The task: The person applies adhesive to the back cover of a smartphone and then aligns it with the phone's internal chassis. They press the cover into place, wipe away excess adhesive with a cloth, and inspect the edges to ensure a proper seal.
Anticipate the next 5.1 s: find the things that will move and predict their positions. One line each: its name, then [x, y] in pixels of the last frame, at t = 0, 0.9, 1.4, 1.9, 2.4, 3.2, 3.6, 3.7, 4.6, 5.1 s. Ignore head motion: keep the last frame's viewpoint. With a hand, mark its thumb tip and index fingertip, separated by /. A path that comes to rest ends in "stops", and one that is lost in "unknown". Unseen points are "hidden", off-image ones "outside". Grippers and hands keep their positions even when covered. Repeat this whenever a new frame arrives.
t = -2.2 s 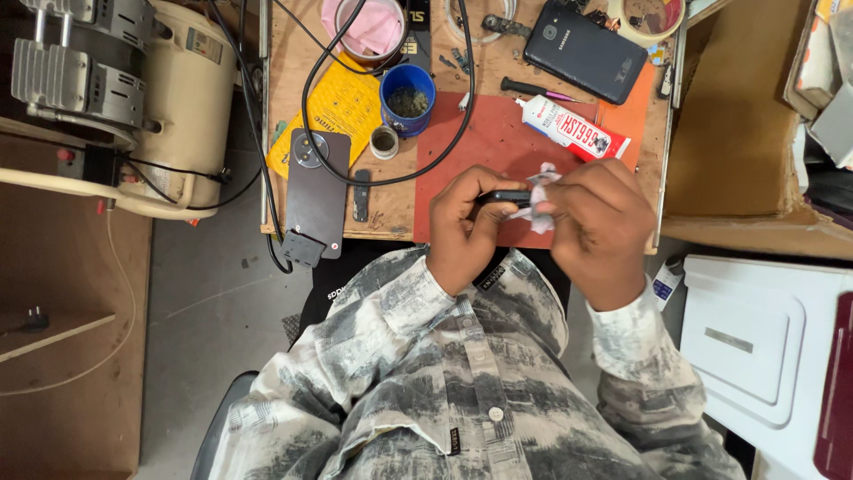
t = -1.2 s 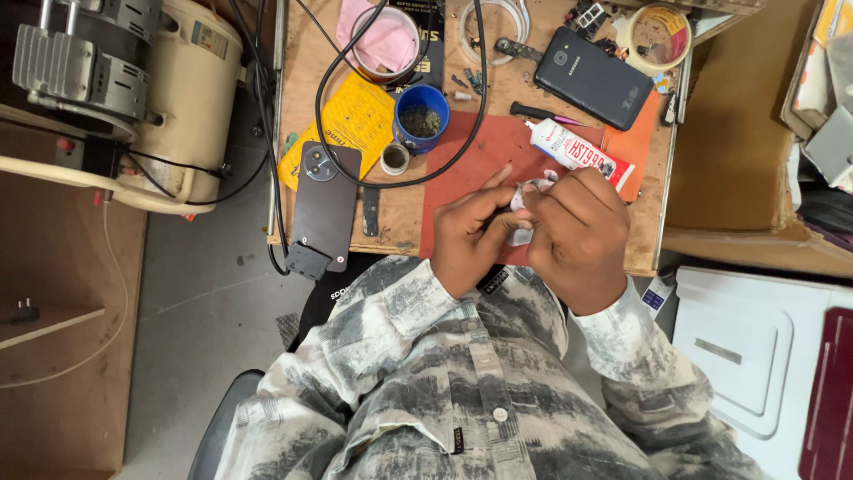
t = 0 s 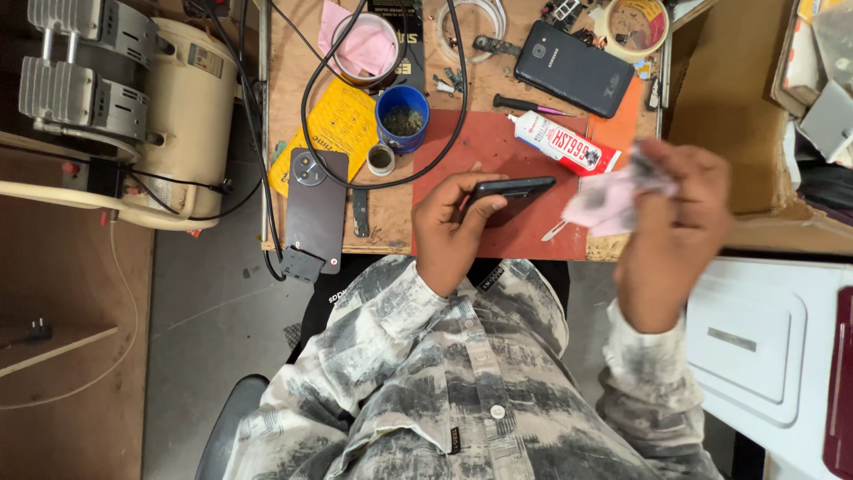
black smartphone: [513, 189] [499, 199] [491, 201] [517, 196] [509, 197] [506, 197] [504, 197] [504, 197] [498, 199] [500, 219]
stained pink cloth: [613, 197] [525, 207] [514, 207] [584, 188] [540, 206] [538, 205] [538, 205] [537, 205] [531, 199] [593, 199]
left hand: [500, 197]/[498, 183] [505, 204]/[503, 186] [504, 204]/[498, 191] [506, 194]/[498, 188] [512, 199]/[503, 192] [512, 194]/[501, 190] [512, 191]/[504, 185] [512, 191]/[505, 185] [505, 192]/[501, 188] [484, 182]/[484, 175]
right hand: [661, 175]/[659, 150] [534, 199]/[538, 192] [534, 196]/[533, 197] [593, 174]/[584, 165] [526, 196]/[537, 189] [526, 186]/[540, 191] [531, 184]/[539, 191] [530, 184]/[538, 191] [537, 185]/[537, 189] [624, 176]/[601, 183]

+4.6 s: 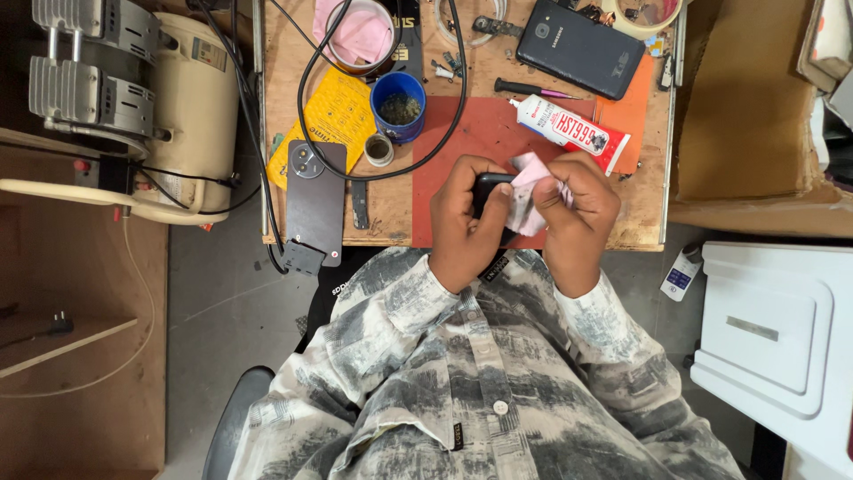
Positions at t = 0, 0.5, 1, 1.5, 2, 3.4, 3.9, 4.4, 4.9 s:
black smartphone: [498, 192] [502, 212] [495, 199] [451, 171] [458, 166] [456, 183] [448, 186] [461, 183] [452, 180]
stained pink cloth: [532, 191] [598, 189] [569, 210] [551, 221] [529, 216] [527, 218] [519, 230] [534, 223] [607, 204]
left hand: [505, 184]/[501, 180] [484, 174]/[484, 167] [432, 157]/[442, 150] [384, 147]/[402, 134] [380, 144]/[393, 132] [371, 145]/[379, 125] [369, 145]/[376, 132] [371, 150]/[379, 130] [365, 145]/[374, 123]
right hand: [538, 176]/[539, 180] [630, 165]/[606, 172] [606, 204]/[589, 185] [577, 229]/[580, 211] [521, 241]/[536, 205] [512, 239]/[547, 222] [509, 240]/[541, 237] [519, 233]/[549, 220] [630, 214]/[606, 195]

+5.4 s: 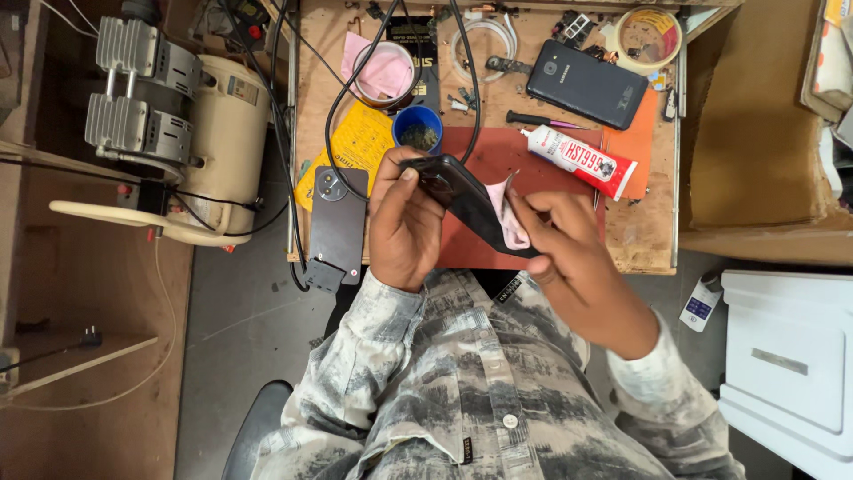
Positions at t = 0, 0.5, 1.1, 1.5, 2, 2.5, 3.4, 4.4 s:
black smartphone: [469, 201] [476, 203] [477, 205] [479, 200] [506, 209] [507, 212] [516, 221] [472, 186]
stained pink cloth: [508, 213] [518, 208] [520, 200] [514, 198] [524, 201] [526, 207] [539, 208] [539, 206]
left hand: [410, 172]/[418, 158] [439, 185]/[440, 173] [450, 199]/[450, 189] [460, 200]/[459, 192] [492, 212]/[488, 202] [494, 210]/[492, 200] [505, 219]/[497, 210] [430, 166]/[428, 157]
right hand: [517, 258]/[509, 200] [507, 226]/[527, 219] [500, 220]/[527, 216] [500, 209]/[526, 218] [520, 213]/[525, 218] [515, 225]/[523, 221] [530, 223]/[531, 219] [532, 215]/[531, 200]

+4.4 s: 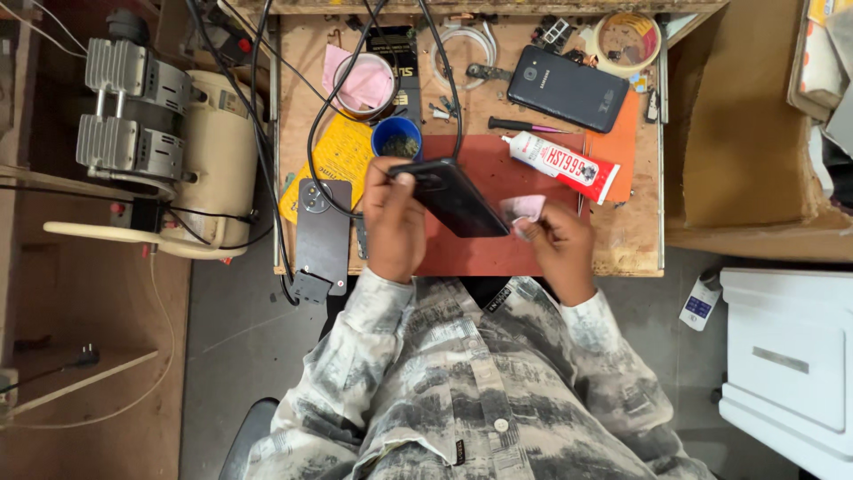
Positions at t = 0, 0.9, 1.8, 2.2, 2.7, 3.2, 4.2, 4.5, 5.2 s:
black smartphone: [452, 196] [477, 227] [476, 225] [476, 222] [470, 223] [471, 223] [492, 211] [496, 213] [499, 220]
left hand: [410, 178]/[407, 169] [397, 182]/[408, 169] [405, 188]/[412, 171] [404, 186]/[411, 169] [404, 190]/[413, 175] [403, 190]/[411, 174] [476, 215]/[471, 207] [482, 217]/[477, 208] [485, 222]/[481, 216]
right hand: [515, 221]/[513, 206] [501, 257]/[515, 234] [510, 252]/[522, 242] [503, 249]/[520, 234] [502, 243]/[511, 234] [497, 248]/[510, 230] [507, 227]/[513, 193] [526, 224]/[518, 197] [528, 224]/[520, 210]

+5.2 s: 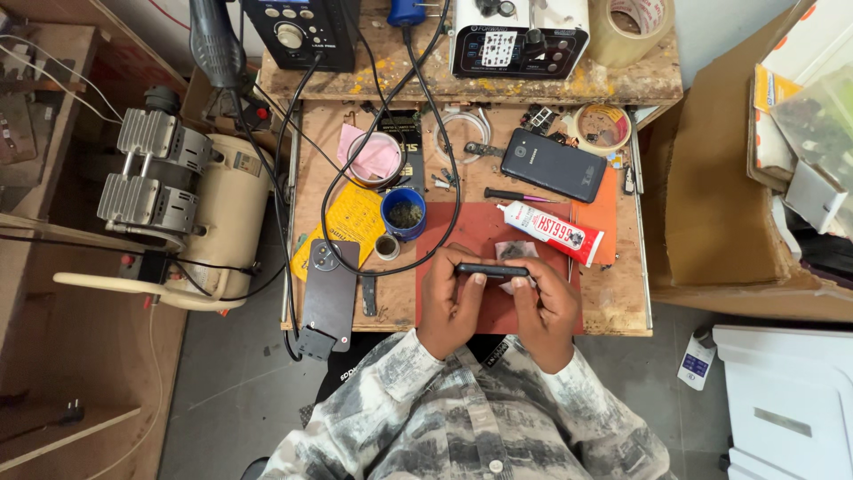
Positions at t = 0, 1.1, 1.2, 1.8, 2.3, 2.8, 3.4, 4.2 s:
left hand: [479, 272]/[476, 267] [477, 273]/[478, 261] [476, 273]/[478, 261] [475, 274]/[477, 260] [473, 270]/[477, 263] [475, 269]/[477, 264] [478, 271]/[470, 249] [436, 300]/[440, 283]
right hand: [518, 274]/[510, 262] [524, 276]/[513, 251] [523, 276]/[513, 251] [523, 275]/[512, 251] [517, 273]/[508, 257] [512, 276]/[510, 258] [512, 271]/[513, 258] [540, 254]/[529, 240]

